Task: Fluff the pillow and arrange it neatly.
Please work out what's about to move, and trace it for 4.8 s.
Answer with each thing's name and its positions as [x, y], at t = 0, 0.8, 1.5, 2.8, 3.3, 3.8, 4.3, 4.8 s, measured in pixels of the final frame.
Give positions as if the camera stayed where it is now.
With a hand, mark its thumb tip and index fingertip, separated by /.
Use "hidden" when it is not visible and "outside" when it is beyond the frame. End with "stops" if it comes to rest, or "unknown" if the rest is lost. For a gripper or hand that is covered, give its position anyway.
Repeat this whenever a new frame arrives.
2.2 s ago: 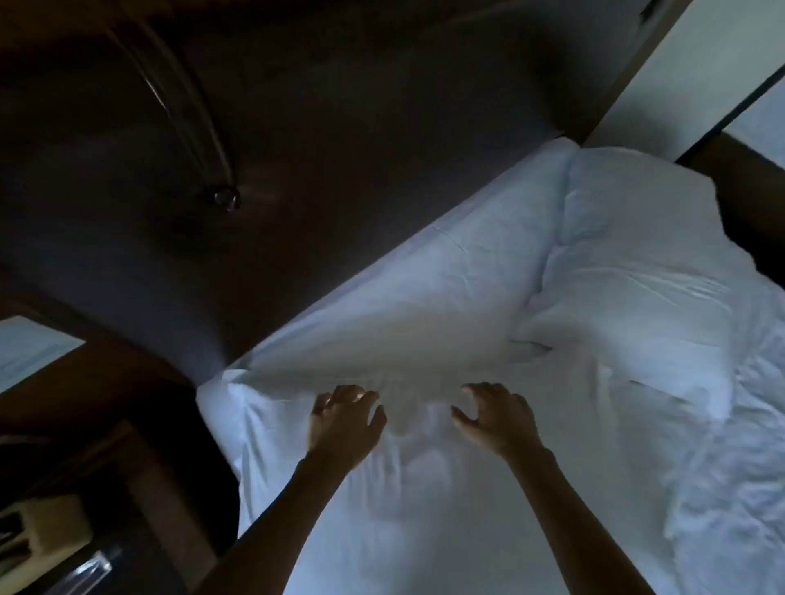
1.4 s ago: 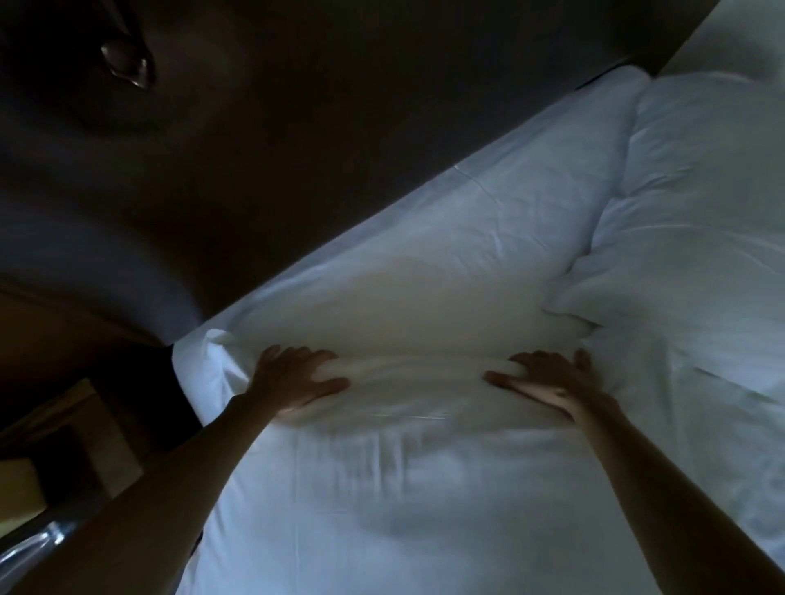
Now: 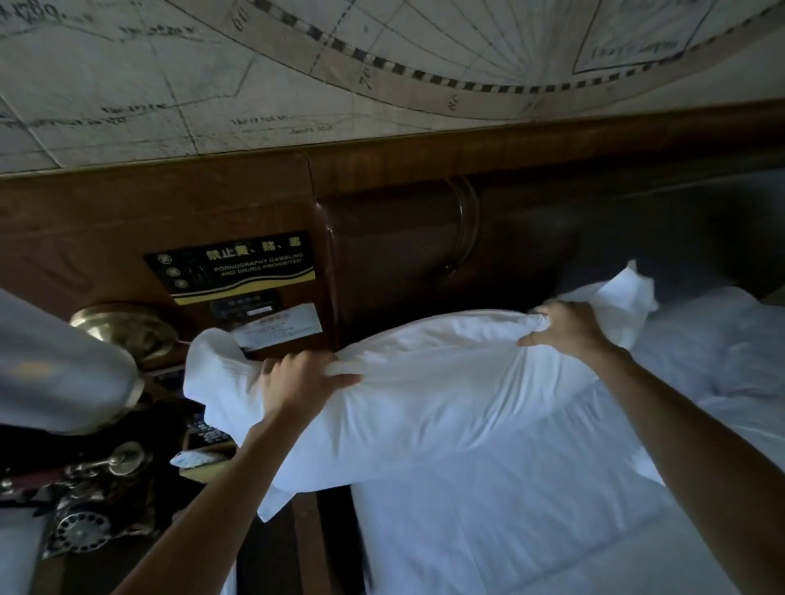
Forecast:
white pillow with flanged edge: [423, 393] [414, 385] [411, 390] [412, 383] [422, 391] [408, 377] [405, 381] [411, 386]
left hand: [359, 370]/[336, 370] [313, 374]/[298, 349] [259, 359]/[237, 358] [411, 418]/[421, 386] [352, 422]/[367, 398] [402, 463]/[410, 450] [428, 476]/[428, 457] [362, 470]/[361, 458]
right hand: [513, 346]/[536, 326] [533, 337]/[544, 330] [535, 330]/[536, 319] [478, 396]/[482, 369] [531, 374]/[531, 357] [476, 452]/[460, 436] [454, 473]/[437, 446] [524, 438]/[524, 428]

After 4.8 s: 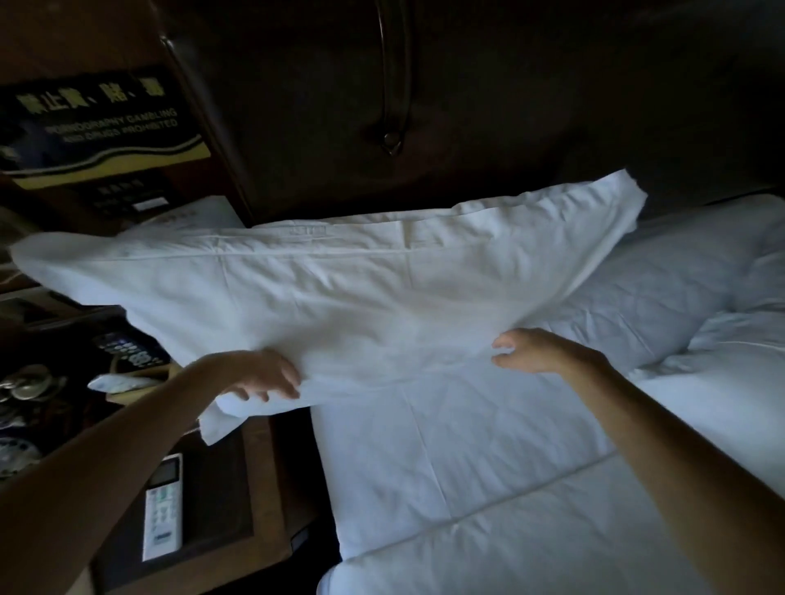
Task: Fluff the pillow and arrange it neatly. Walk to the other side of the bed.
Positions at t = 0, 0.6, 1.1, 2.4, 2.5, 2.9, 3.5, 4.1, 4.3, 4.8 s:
white pillow with flanged edge: [356, 301] [378, 301] stops
left hand: [295, 396]/[300, 383] [196, 467]/[156, 228] unknown
right hand: [492, 360]/[496, 349] outside unknown

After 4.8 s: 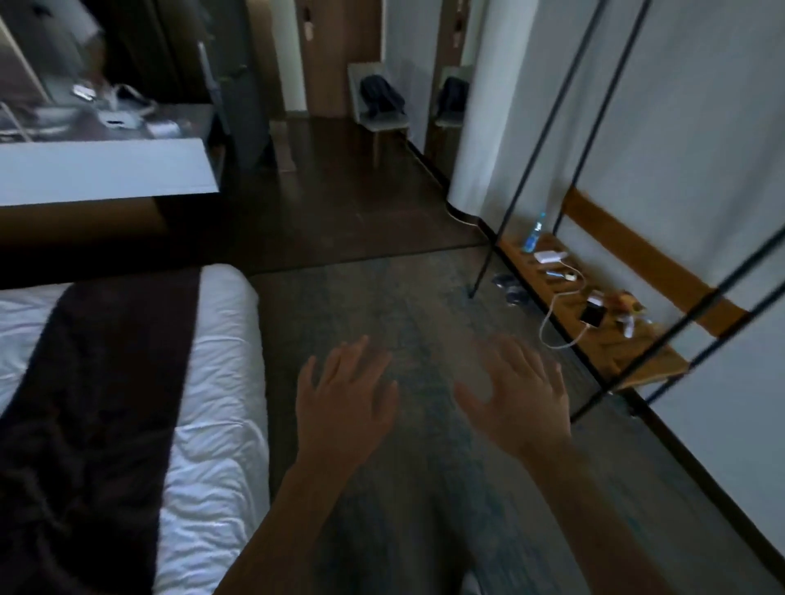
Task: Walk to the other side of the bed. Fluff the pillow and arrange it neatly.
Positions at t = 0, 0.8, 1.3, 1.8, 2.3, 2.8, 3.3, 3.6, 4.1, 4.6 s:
left hand: [389, 387]/[385, 359] [322, 171]/[309, 164] [223, 121]/[210, 120] [123, 99]/[106, 102] outside outside outside outside outside outside
right hand: [458, 385]/[472, 340] [347, 156]/[339, 143] [242, 118]/[232, 105] [135, 92]/[121, 86] outside outside outside outside outside outside

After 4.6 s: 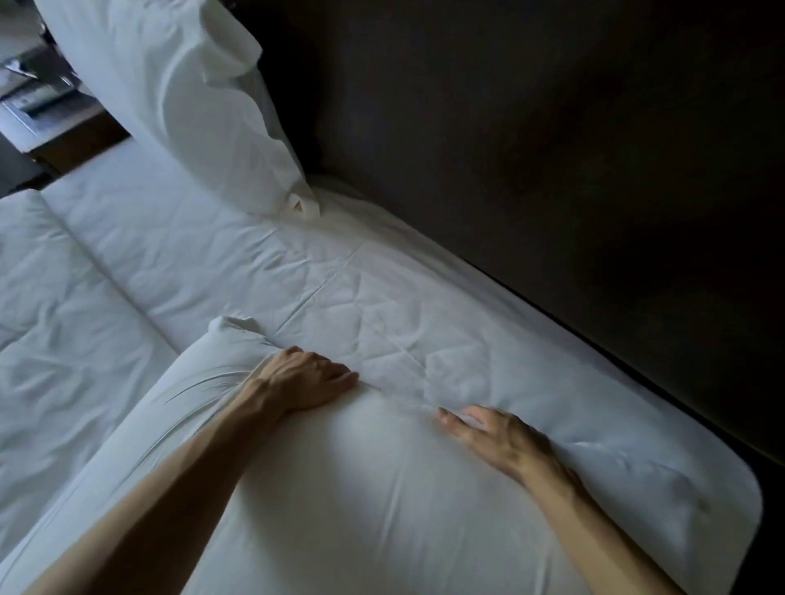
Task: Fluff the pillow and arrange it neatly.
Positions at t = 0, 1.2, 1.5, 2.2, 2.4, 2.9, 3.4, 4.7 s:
white pillow: [368, 503] outside [731, 466] [690, 400] [683, 408] [710, 400] [662, 401] [634, 391]
left hand: [358, 374]/[349, 376] [544, 425]/[448, 320] [642, 274]/[561, 227] [608, 277]/[597, 245] [512, 234]/[510, 210] [485, 155]/[468, 156] [575, 377]/[613, 336] [492, 527]/[499, 521]
right hand: [440, 409]/[458, 416] outside outside outside outside outside [672, 448]/[721, 399] [582, 551]/[570, 539]

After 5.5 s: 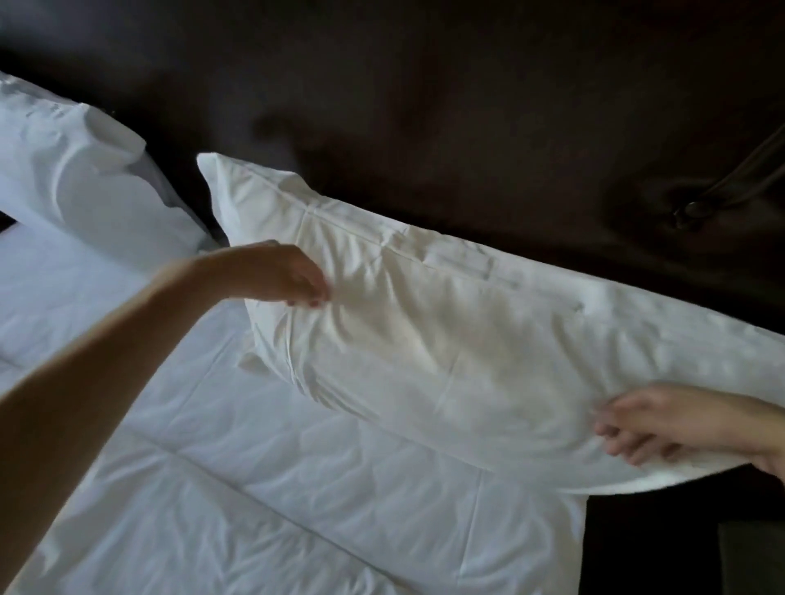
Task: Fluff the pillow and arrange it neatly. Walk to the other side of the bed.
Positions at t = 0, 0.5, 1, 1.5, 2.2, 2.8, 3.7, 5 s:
white pillow: [472, 350] [483, 348] [473, 351] [393, 292] [391, 305] [387, 300] hidden hidden
left hand: [321, 299]/[329, 304] [375, 248]/[373, 239] [346, 226]/[334, 230] [258, 147]/[246, 159] [285, 216]/[299, 201] [256, 202]/[266, 208] unknown
right hand: [578, 414]/[595, 435] [569, 319]/[602, 307] [568, 314]/[622, 336] [480, 228]/[536, 264] [467, 295]/[488, 262] [513, 288]/[525, 260] unknown

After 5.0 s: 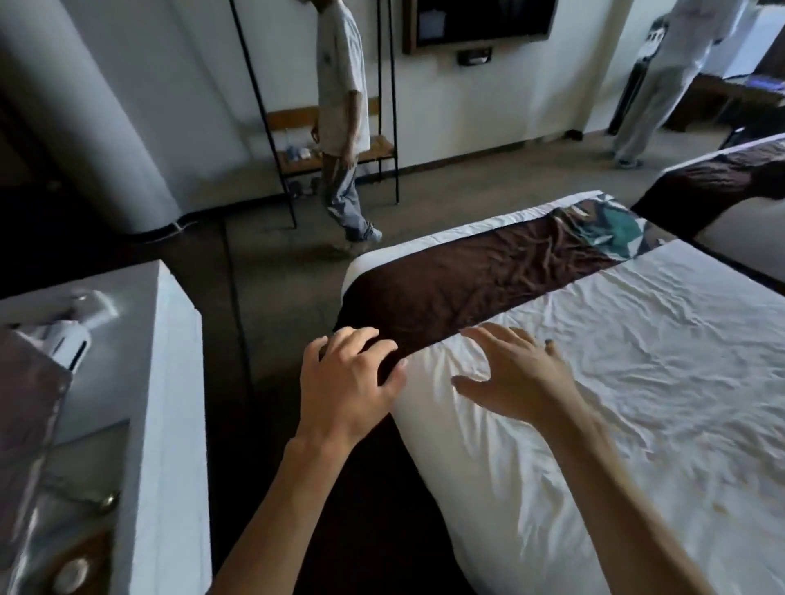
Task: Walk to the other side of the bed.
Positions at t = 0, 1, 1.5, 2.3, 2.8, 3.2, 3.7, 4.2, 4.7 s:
left hand: [401, 362]/[392, 350] [300, 179]/[298, 179] [305, 130]/[307, 129] [422, 86]/[427, 87] [497, 72]/[502, 73] [562, 72]/[570, 71] [648, 74]/[658, 75] [752, 91]/[765, 93] outside
right hand: [451, 377]/[459, 323] [324, 179]/[333, 160] [321, 134]/[332, 119] [432, 90]/[446, 82] [502, 75]/[517, 69] [566, 75]/[584, 70] [651, 77]/[673, 73] [749, 95]/[775, 94] outside

